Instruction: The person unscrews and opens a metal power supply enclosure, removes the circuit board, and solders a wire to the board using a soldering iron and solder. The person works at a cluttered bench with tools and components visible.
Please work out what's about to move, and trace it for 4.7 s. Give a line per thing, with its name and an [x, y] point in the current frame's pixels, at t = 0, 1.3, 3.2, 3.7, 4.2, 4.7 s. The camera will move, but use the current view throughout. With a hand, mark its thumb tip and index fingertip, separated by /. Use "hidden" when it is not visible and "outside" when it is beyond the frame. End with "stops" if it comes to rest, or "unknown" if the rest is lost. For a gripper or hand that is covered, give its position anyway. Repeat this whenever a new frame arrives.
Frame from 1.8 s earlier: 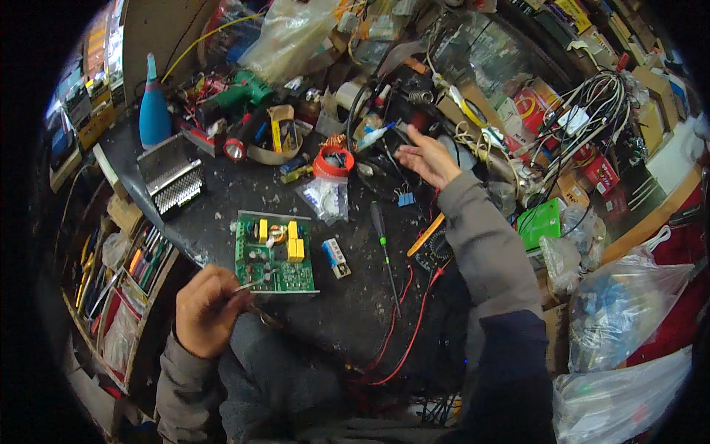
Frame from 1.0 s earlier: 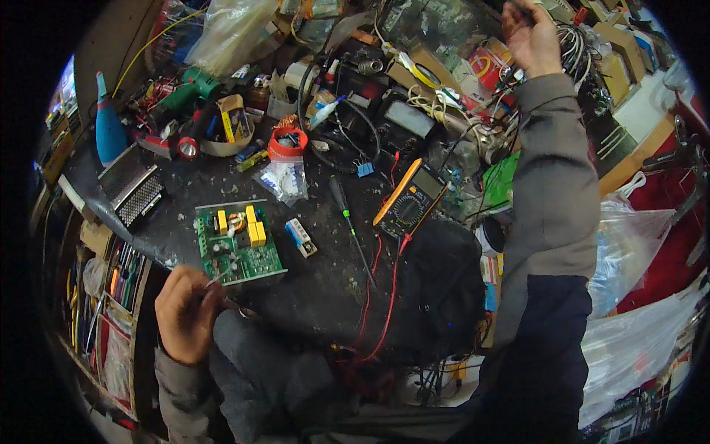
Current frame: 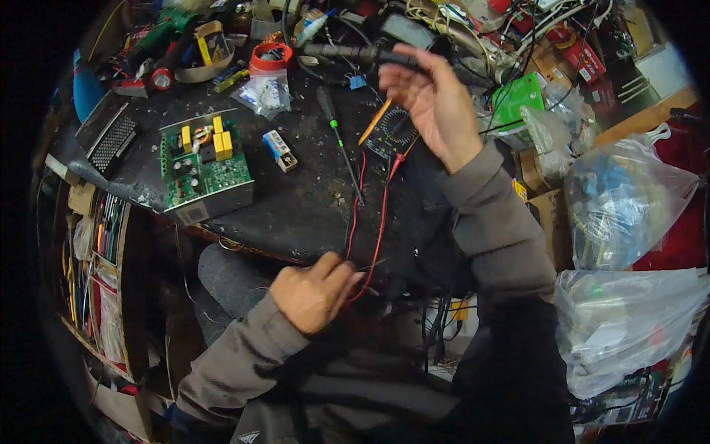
green circuit board in metal tray: [205, 165] [205, 165] [205, 165] [207, 170] [212, 173] [219, 180]
black-handled soldering iron: [390, 59] [385, 71] [345, 127] [343, 102] [346, 155] [315, 168]
thin solder wire: [367, 268] [295, 264] [215, 195] [244, 187] [214, 214] [220, 226]
left hand: [353, 282]/[346, 273] [278, 279]/[277, 271] [199, 206]/[190, 199] [238, 214]/[221, 199] [213, 225]/[192, 228] [217, 237]/[199, 243]
right hand: [424, 53]/[394, 50] [399, 66]/[392, 68] [361, 108]/[359, 114] [362, 72]/[354, 85] [389, 114]/[378, 123] [302, 199]/[324, 154]

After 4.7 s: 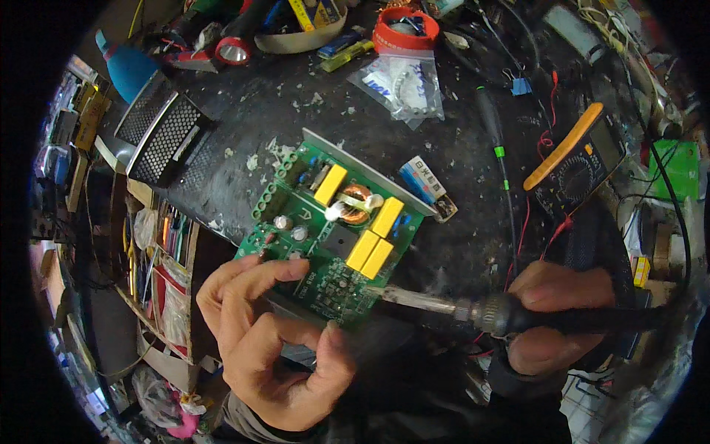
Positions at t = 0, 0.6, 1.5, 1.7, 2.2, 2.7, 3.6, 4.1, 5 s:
black-handled soldering iron: [516, 316] [495, 313] [489, 310] [488, 309] [492, 312] [487, 310] [481, 308] [478, 307] [474, 312]
thin solder wire: [338, 316] [325, 307] [309, 293] [309, 289] [309, 270] [311, 272] [316, 275] [315, 279] [313, 281]
left hand: [333, 331]/[307, 341] [328, 320]/[306, 335] [305, 313]/[286, 322] [302, 307]/[284, 317] [281, 299]/[259, 280] [289, 303]/[274, 275] [290, 308]/[282, 274] [283, 300]/[281, 275] [284, 298]/[278, 275]
right hand: [485, 361]/[534, 293] [446, 377]/[499, 291] [436, 352]/[489, 284] [433, 350]/[485, 281] [438, 362]/[488, 288] [436, 357]/[484, 284] [429, 353]/[479, 281] [424, 353]/[473, 281] [421, 355]/[466, 286]

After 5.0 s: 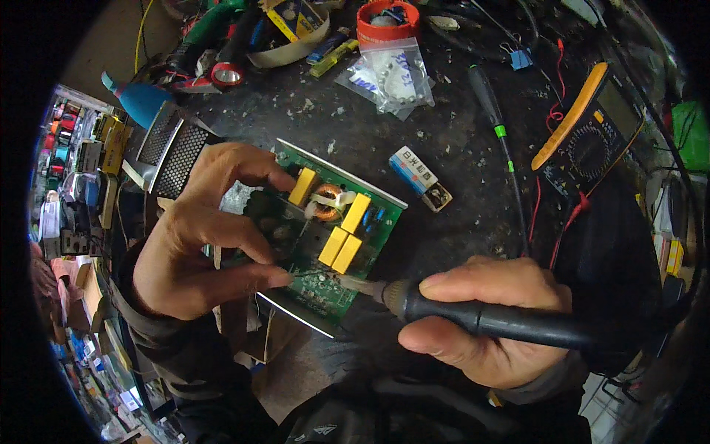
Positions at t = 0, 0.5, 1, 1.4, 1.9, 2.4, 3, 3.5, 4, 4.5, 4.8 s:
black-handled soldering iron: [439, 307] [446, 307] [459, 317] [443, 312] [441, 307] [555, 277] [545, 194] [591, 227] [469, 303] [448, 299] [440, 311]
thin solder wire: [301, 274] [288, 274] [283, 275] [286, 275] [288, 274] [286, 274] [286, 267] [294, 266] [300, 275] stops
left hand: [275, 290]/[267, 269] [269, 302]/[254, 278] [265, 296]/[253, 278] [266, 294]/[255, 279] [270, 297]/[254, 278] [271, 289]/[254, 277] [272, 288]/[252, 275] [276, 286]/[260, 279] [281, 292]/[264, 274] stops
right hand: [381, 349]/[427, 279] [394, 342]/[440, 276] [404, 362]/[455, 290] [388, 352]/[440, 281] [392, 343]/[434, 280] [561, 283]/[572, 241] [490, 186]/[506, 191] [595, 191]/[596, 193] [424, 343]/[470, 274] [399, 331]/[435, 276] [384, 342]/[424, 286]

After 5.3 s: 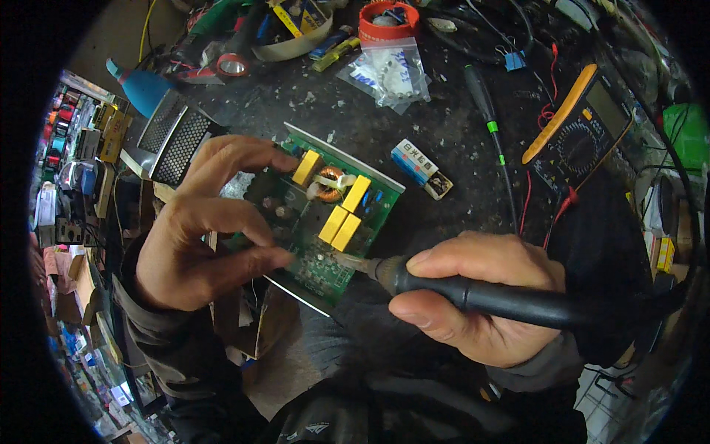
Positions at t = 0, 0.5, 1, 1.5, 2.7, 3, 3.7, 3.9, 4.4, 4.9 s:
green circuit board in metal tray: [322, 216] [321, 217] [323, 218] [314, 220] [307, 221] [306, 223] [307, 223] [306, 223] [301, 220] [334, 207]
black-handled soldering iron: [433, 284] [432, 286] [433, 288] [444, 314] [413, 335] [420, 333] [396, 348] [392, 349] [583, 256] [540, 213]
thin solder wire: [300, 255] [296, 255] [302, 256] [304, 261] [304, 254] [302, 252] [306, 254] [305, 256] [290, 261] [318, 280]
left hand: [277, 269]/[261, 253] [278, 271]/[263, 254] [278, 275]/[263, 256] [283, 281]/[265, 265] [292, 264]/[272, 253] [290, 260]/[269, 252] [293, 262]/[275, 250] [294, 263]/[275, 251] [270, 280]/[250, 262] [307, 295]/[282, 281]
right hand: [380, 320]/[419, 260] [376, 322]/[421, 262] [379, 321]/[418, 265] [416, 344]/[452, 297] [392, 362]/[395, 332] [396, 361]/[408, 330] [380, 380]/[389, 354] [377, 382]/[386, 357] [573, 274]/[606, 247] [515, 211]/[525, 195]

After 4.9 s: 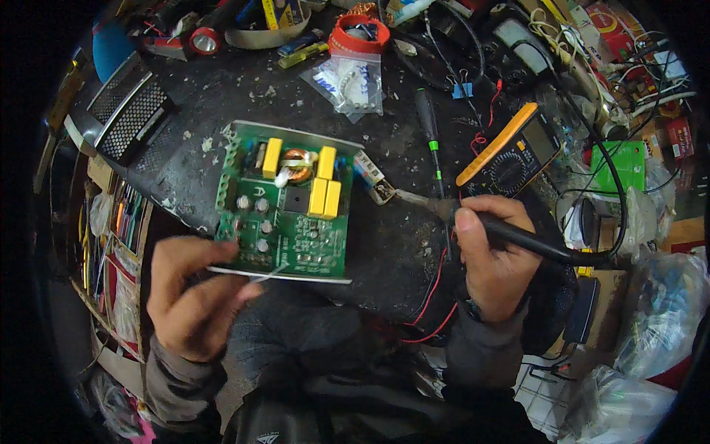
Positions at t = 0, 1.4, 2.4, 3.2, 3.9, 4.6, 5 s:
green circuit board in metal tray: [288, 202] [292, 208] [295, 210] [295, 218] stops
black-handled soldering iron: [477, 220] [455, 258] stops
thin solder wire: [267, 275] [320, 226] [321, 221] [331, 195] [336, 190] [330, 211] [327, 211]
left hand: [254, 292]/[232, 275] [302, 249]/[283, 230] [303, 241]/[285, 231] [313, 207]/[333, 168] [328, 222]/[354, 174] [318, 229]/[354, 185] [322, 225]/[356, 184]
right hand: [456, 217]/[465, 205] [459, 285]/[477, 247] [446, 283]/[465, 246] [451, 284]/[468, 247] [447, 292]/[469, 248] [441, 293]/[469, 250] [444, 290]/[476, 250]

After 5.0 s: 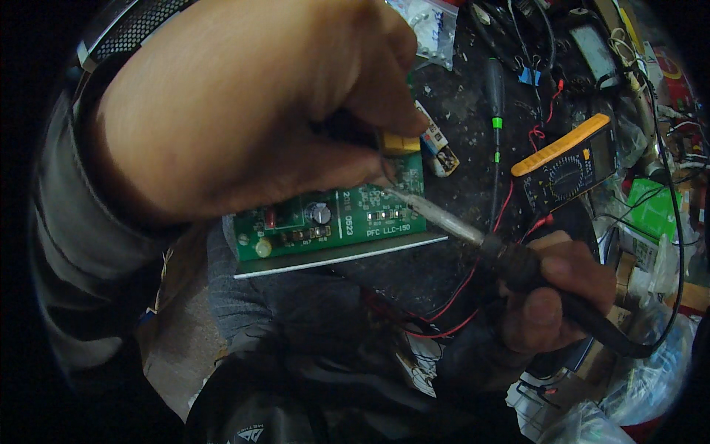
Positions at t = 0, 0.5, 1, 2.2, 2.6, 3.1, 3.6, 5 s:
green circuit board in metal tray: [334, 203] [334, 203] [334, 203] [334, 203] [334, 203] [334, 203] [334, 203] [321, 165]
black-handled soldering iron: [525, 273] [524, 273] [525, 273] [526, 273] [525, 273] [579, 205] [583, 184] [555, 187]
thin solder wire: [384, 164] [384, 166] [385, 166] [386, 167] [386, 167] [429, 50] [183, 340] [399, 303]
left hand: [370, 183]/[435, 137] [371, 185]/[437, 139] [374, 185]/[434, 135] [374, 183]/[427, 133] [372, 181]/[431, 136] [319, 45]/[371, 23] [172, 362]/[166, 346] [369, 331]/[356, 273]
right hand: [507, 305]/[557, 265] [518, 320]/[556, 263] [507, 304]/[554, 266] [515, 307]/[557, 266] [506, 305]/[551, 265] [618, 224]/[597, 191] [577, 159]/[567, 161] [564, 171]/[555, 179]

